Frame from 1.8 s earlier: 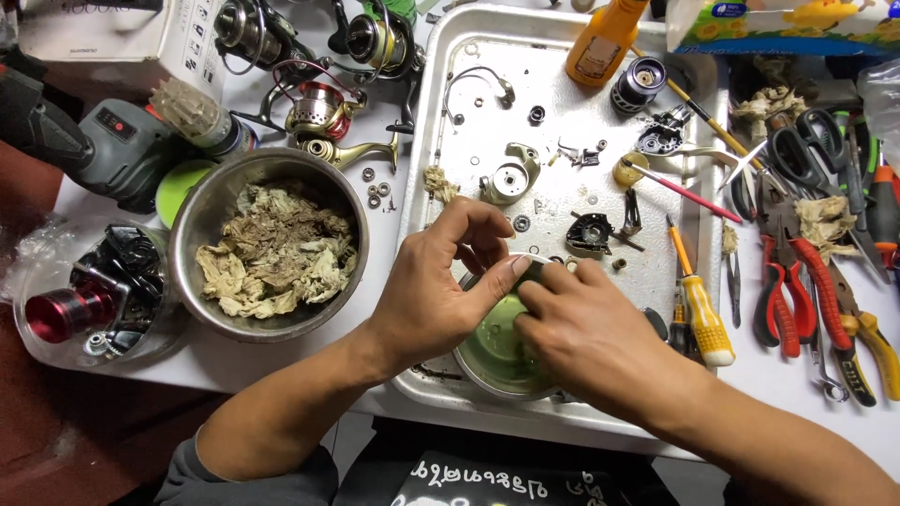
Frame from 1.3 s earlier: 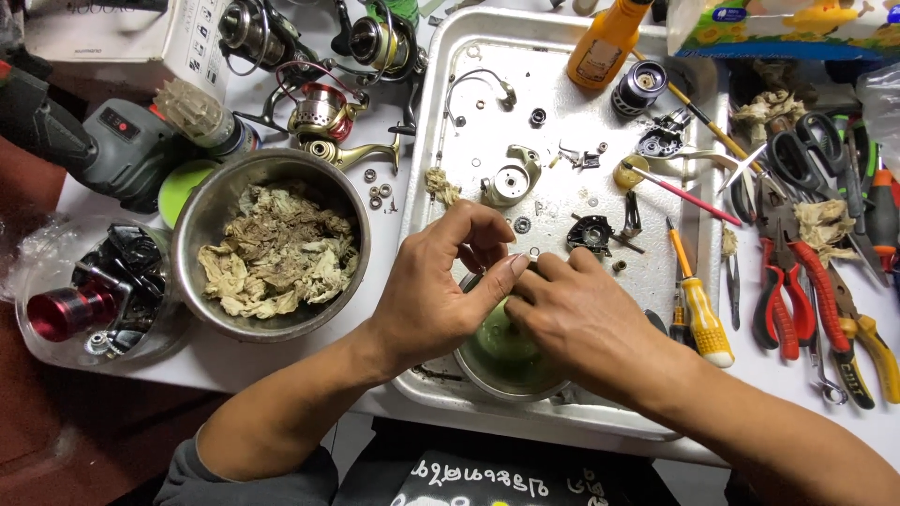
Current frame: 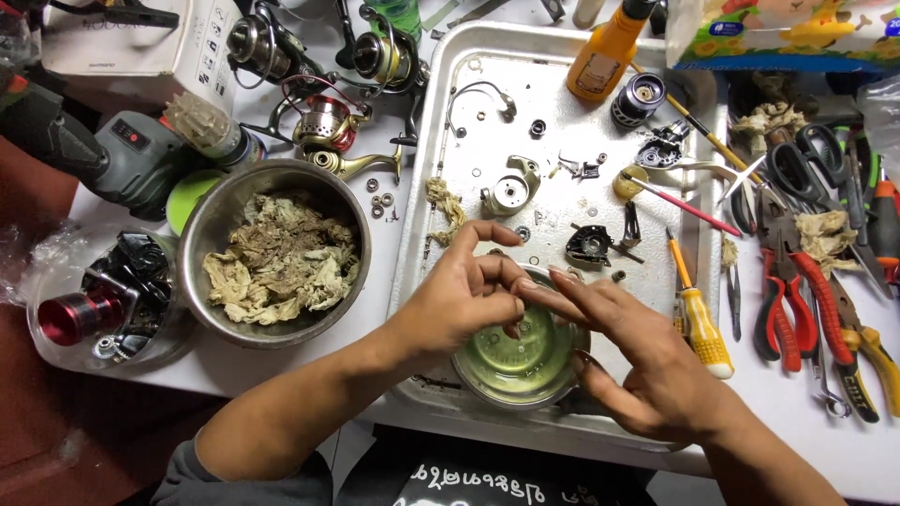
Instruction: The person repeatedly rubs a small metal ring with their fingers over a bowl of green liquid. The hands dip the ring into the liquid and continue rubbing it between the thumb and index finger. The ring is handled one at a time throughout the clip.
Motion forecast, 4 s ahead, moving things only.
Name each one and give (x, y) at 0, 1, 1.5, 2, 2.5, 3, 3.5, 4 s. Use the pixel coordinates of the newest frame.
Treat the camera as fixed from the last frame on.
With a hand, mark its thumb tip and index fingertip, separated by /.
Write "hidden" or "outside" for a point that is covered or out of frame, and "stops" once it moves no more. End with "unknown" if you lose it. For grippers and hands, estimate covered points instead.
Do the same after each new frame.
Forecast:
left hand: (518, 308)/(519, 248) (515, 314)/(515, 248) (519, 317)/(522, 254) (513, 307)/(511, 246) (517, 313)/(520, 252) (519, 311)/(517, 249) (521, 316)/(523, 256) (526, 325)/(530, 264)
right hand: (580, 364)/(561, 272) (621, 350)/(589, 256) (594, 382)/(566, 258) (644, 377)/(584, 256) (611, 390)/(569, 257) (639, 375)/(580, 260) (615, 382)/(567, 261) (600, 407)/(546, 265)

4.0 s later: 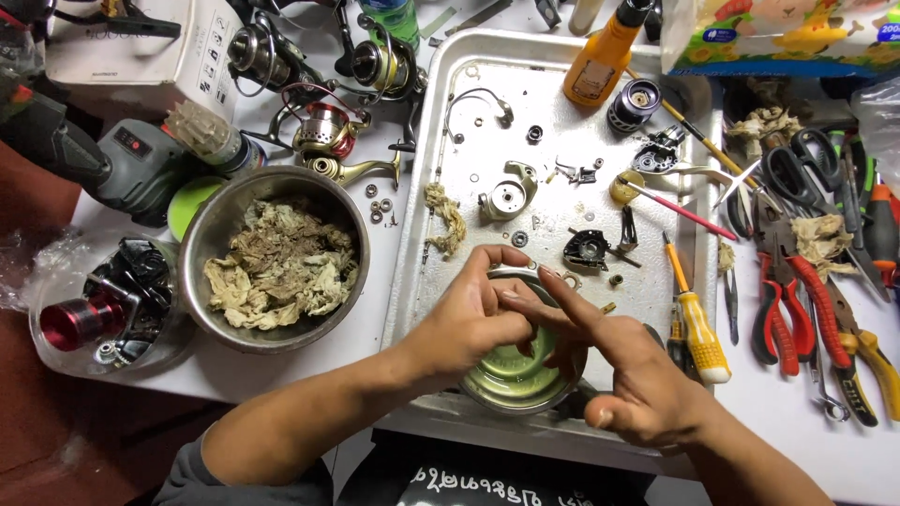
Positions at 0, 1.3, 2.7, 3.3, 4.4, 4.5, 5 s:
left hand: (524, 329)/(528, 269) (527, 321)/(523, 261) (522, 311)/(515, 254) (512, 305)/(507, 246) (517, 307)/(511, 248) (514, 305)/(510, 249) (522, 309)/(515, 252)
right hand: (595, 410)/(543, 269) (599, 423)/(554, 263) (658, 381)/(599, 252) (654, 400)/(591, 254) (648, 389)/(588, 252) (638, 398)/(579, 263) (649, 392)/(589, 254)

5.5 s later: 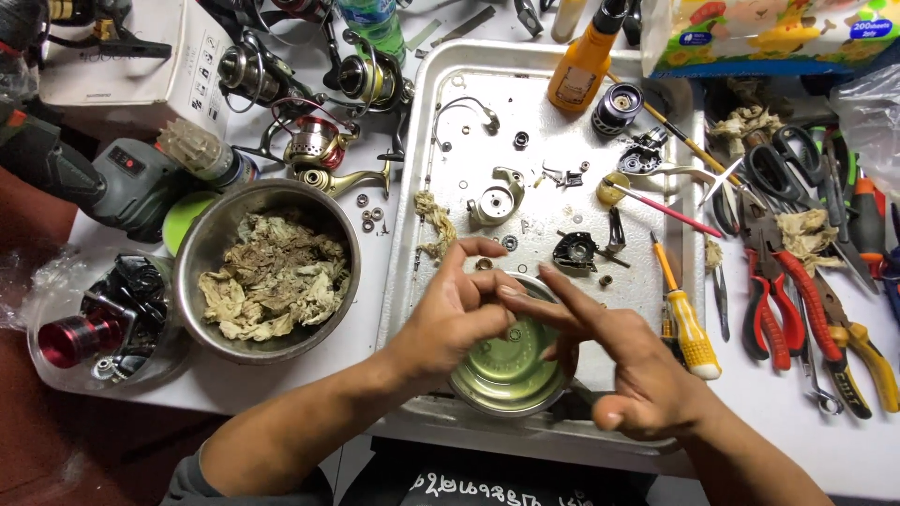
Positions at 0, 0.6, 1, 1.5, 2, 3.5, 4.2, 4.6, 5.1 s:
left hand: (510, 317)/(505, 261) (501, 307)/(491, 250) (506, 314)/(501, 254) (504, 311)/(498, 253) (507, 317)/(498, 259) (503, 302)/(490, 247) (497, 301)/(484, 240) (496, 308)/(486, 247) (503, 313)/(492, 254)
right hand: (605, 411)/(546, 262) (645, 397)/(586, 256) (631, 394)/(571, 263) (659, 384)/(581, 261) (620, 403)/(553, 281) (629, 407)/(567, 264) (641, 402)/(563, 268) (643, 397)/(577, 263) (592, 349)/(566, 282)

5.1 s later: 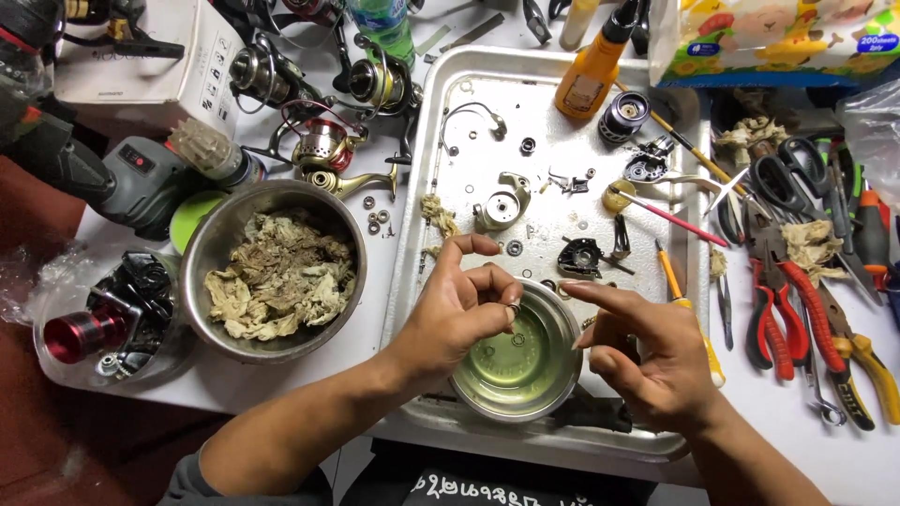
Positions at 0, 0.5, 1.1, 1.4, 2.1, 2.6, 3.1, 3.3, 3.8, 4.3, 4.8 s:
small metal ring bearing: (513, 308) (547, 321) hidden hidden hidden hidden hidden hidden (528, 331) (527, 332) (515, 324)
left hand: (507, 317)/(496, 258) (537, 328)/(518, 265) (499, 285)/(475, 238) (497, 276)/(473, 239) (489, 275)/(468, 237) (487, 272)/(467, 232) (496, 278)/(482, 243) (515, 310)/(508, 263) (529, 336)/(523, 281) (522, 337)/(521, 274) (505, 331)/(517, 268)
right hand: (596, 355)/(570, 287) (552, 337)/(554, 326) (534, 343)/(525, 327) (565, 320)/(565, 323) (511, 347)/(510, 334) (504, 351)/(516, 347) (509, 352)/(523, 347) (531, 356)/(530, 324) (527, 330)/(550, 329) (527, 343)/(523, 312) (572, 358)/(570, 284)

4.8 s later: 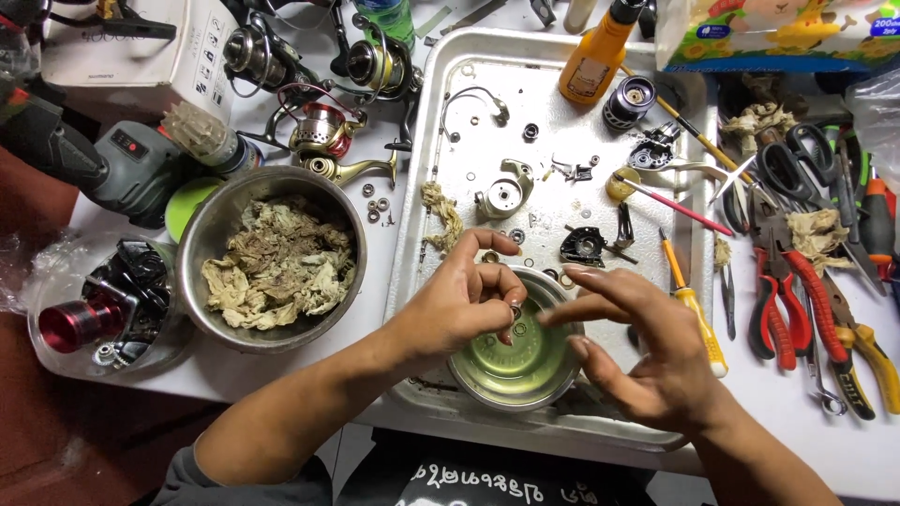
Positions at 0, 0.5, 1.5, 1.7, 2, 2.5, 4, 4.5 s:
right hand: (574, 346)/(573, 270) (562, 366)/(554, 257) (607, 355)/(564, 259) (608, 352)/(559, 253) (620, 345)/(565, 254) (600, 408)/(539, 256) (612, 398)/(542, 254) (625, 409)/(550, 251)

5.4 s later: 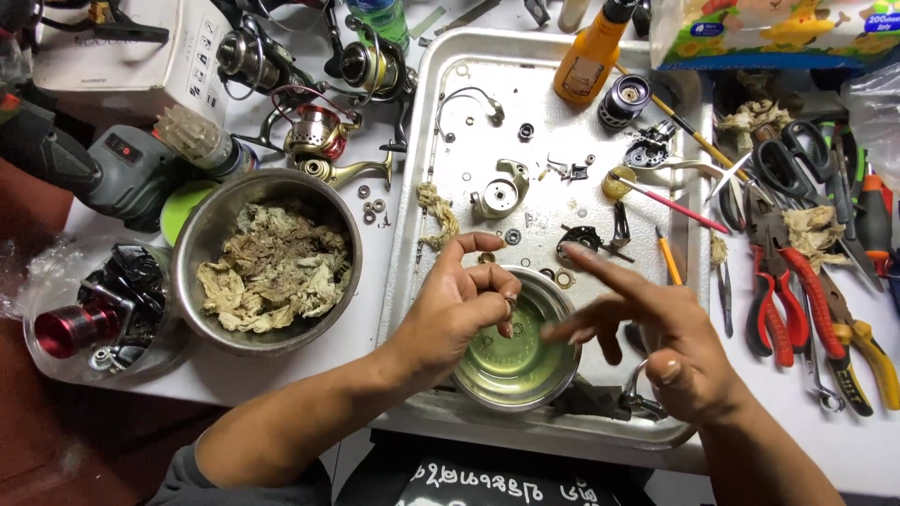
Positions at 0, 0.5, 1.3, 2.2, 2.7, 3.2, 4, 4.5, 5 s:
small metal ring bearing: (510, 304) (514, 308) (519, 313) (525, 323) (514, 304) (515, 309) (518, 312) (516, 307) (513, 301)
left hand: (504, 311)/(502, 251) (508, 312)/(507, 256) (512, 320)/(512, 259) (521, 330)/(522, 268) (506, 308)/(501, 247) (509, 315)/(506, 255) (512, 313)/(508, 254) (509, 312)/(504, 250) (506, 308)/(499, 246)
right hand: (662, 362)/(571, 247) (653, 367)/(557, 257) (636, 359)/(546, 264) (615, 380)/(531, 259) (683, 357)/(592, 241) (669, 352)/(570, 250) (609, 391)/(536, 271) (649, 365)/(569, 247) (655, 361)/(569, 252)

